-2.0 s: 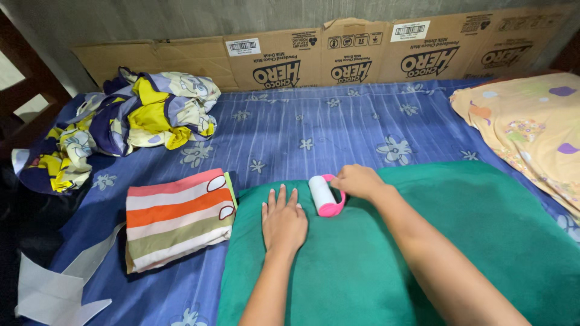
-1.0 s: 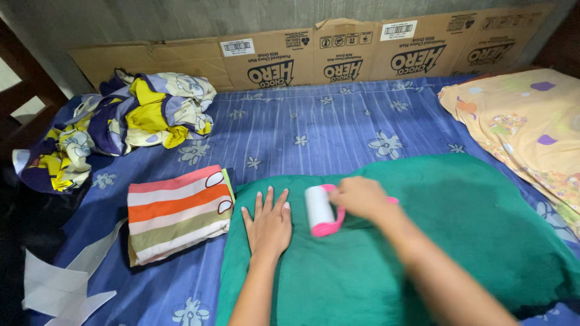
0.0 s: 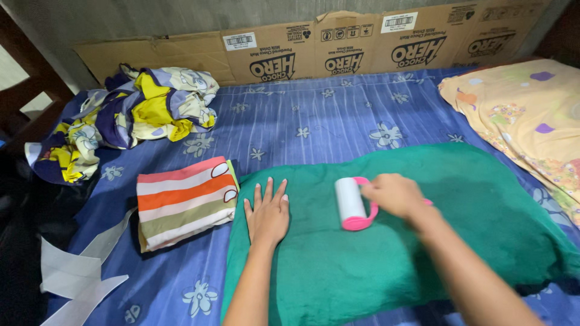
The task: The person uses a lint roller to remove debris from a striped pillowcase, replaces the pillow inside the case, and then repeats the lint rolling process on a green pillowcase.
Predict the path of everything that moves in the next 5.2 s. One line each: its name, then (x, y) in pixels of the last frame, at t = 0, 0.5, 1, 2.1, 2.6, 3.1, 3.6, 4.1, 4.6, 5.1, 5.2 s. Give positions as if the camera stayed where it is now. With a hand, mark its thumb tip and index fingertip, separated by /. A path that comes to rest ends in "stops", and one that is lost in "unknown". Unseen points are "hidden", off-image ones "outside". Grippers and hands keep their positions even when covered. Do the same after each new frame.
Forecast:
pink lint roller with white roll: (358, 203) (367, 207) (377, 216) (384, 236) (383, 244) (381, 257) (349, 275) (315, 303) (374, 297) (410, 270) (429, 265)
left hand: (285, 198)/(284, 180) (283, 198)/(282, 181) (283, 198)/(281, 181) (285, 201)/(283, 183) (279, 233)/(268, 210) (280, 232)/(269, 209) (278, 233)/(267, 209) (275, 235)/(266, 212) (336, 231)/(328, 207) (342, 235)/(328, 206) (343, 236)/(328, 206)
right hand: (362, 191)/(371, 198) (368, 195)/(374, 199) (376, 204)/(388, 212) (385, 224)/(393, 234) (384, 230)/(391, 241) (387, 245)/(397, 253) (356, 266)/(366, 266) (327, 298)/(340, 298) (387, 288)/(404, 298) (422, 259)/(437, 272) (438, 253)/(452, 265)

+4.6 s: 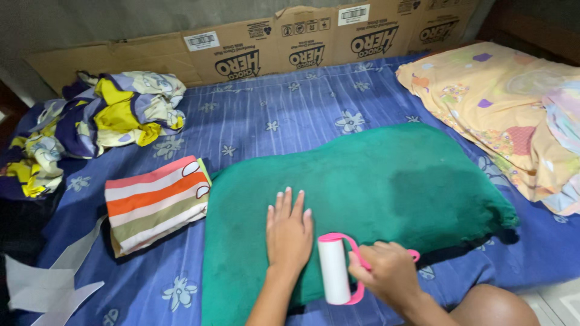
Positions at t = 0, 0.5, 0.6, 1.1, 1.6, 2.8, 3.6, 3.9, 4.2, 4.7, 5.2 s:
pink lint roller with white roll: (344, 268) (376, 240) (393, 233) (383, 225) (355, 217) (366, 197) (317, 191) (354, 181) (320, 189) (316, 185) (315, 180)
left hand: (306, 213)/(297, 191) (312, 215)/(297, 190) (313, 216)/(296, 190) (305, 217)/(298, 190) (301, 215)/(290, 190) (294, 207)/(289, 192) (286, 193)/(276, 173) (285, 192)/(277, 173) (285, 193)/(279, 174) (285, 193)/(279, 173) (283, 181)/(278, 177)
right hand: (355, 258)/(371, 265) (385, 228)/(400, 238) (399, 221)/(412, 230) (387, 210)/(397, 217) (362, 204)/(369, 207) (367, 186)/(371, 188) (323, 178)/(333, 180) (355, 171)/(363, 171) (329, 176)/(338, 180) (325, 172)/(336, 175) (323, 167)/(334, 170)

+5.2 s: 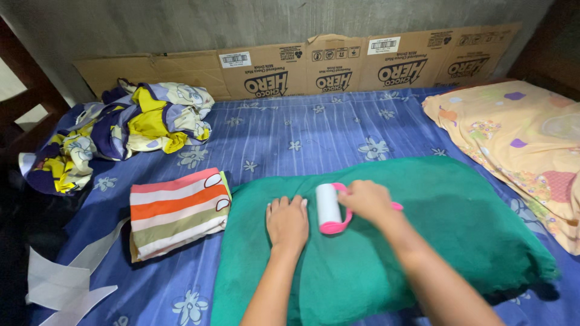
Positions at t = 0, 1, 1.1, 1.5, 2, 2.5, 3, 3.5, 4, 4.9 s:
pink lint roller with white roll: (335, 207) (326, 199) (317, 200) (356, 193) (352, 189) (357, 180) (363, 178) (376, 182) (360, 197) (363, 213)
left hand: (304, 205)/(299, 200) (296, 204)/(285, 189) (296, 204)/(286, 189) (294, 199)/(290, 197) (291, 201)/(279, 186) (285, 201)/(283, 189) (288, 202)/(283, 191) (287, 204)/(282, 193) (290, 203)/(280, 193) (322, 219)/(316, 199)
right hand: (345, 195)/(355, 198) (331, 188)/(341, 191) (326, 188)/(335, 191) (358, 183)/(367, 187) (351, 177)/(360, 181) (353, 171)/(368, 177) (364, 170)/(374, 170) (378, 173)/(387, 175) (368, 186)/(378, 189) (368, 203)/(378, 208)

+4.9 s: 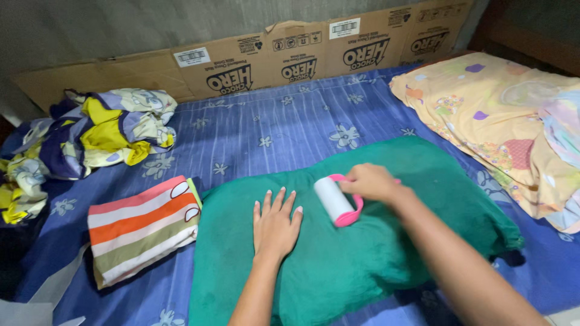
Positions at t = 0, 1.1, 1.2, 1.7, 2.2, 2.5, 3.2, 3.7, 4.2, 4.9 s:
pink lint roller with white roll: (341, 199) (347, 216) (325, 228) (331, 237) (324, 248) (335, 237) (405, 167) (432, 165) (347, 221) (400, 245)
left hand: (300, 211)/(292, 192) (296, 209)/(293, 191) (295, 209)/(293, 191) (295, 209)/(291, 191) (293, 209)/(291, 192) (293, 211)/(291, 193) (303, 218)/(291, 196) (210, 263)/(192, 257) (304, 237)/(295, 208) (311, 240)/(303, 214)
right hand: (344, 189)/(356, 192) (351, 202)/(364, 209) (334, 209)/(349, 216) (340, 220)/(352, 225) (332, 232)/(343, 235) (346, 219)/(355, 231) (388, 183)/(377, 177) (412, 180)/(403, 174) (380, 235)/(378, 223) (419, 222)/(423, 230)

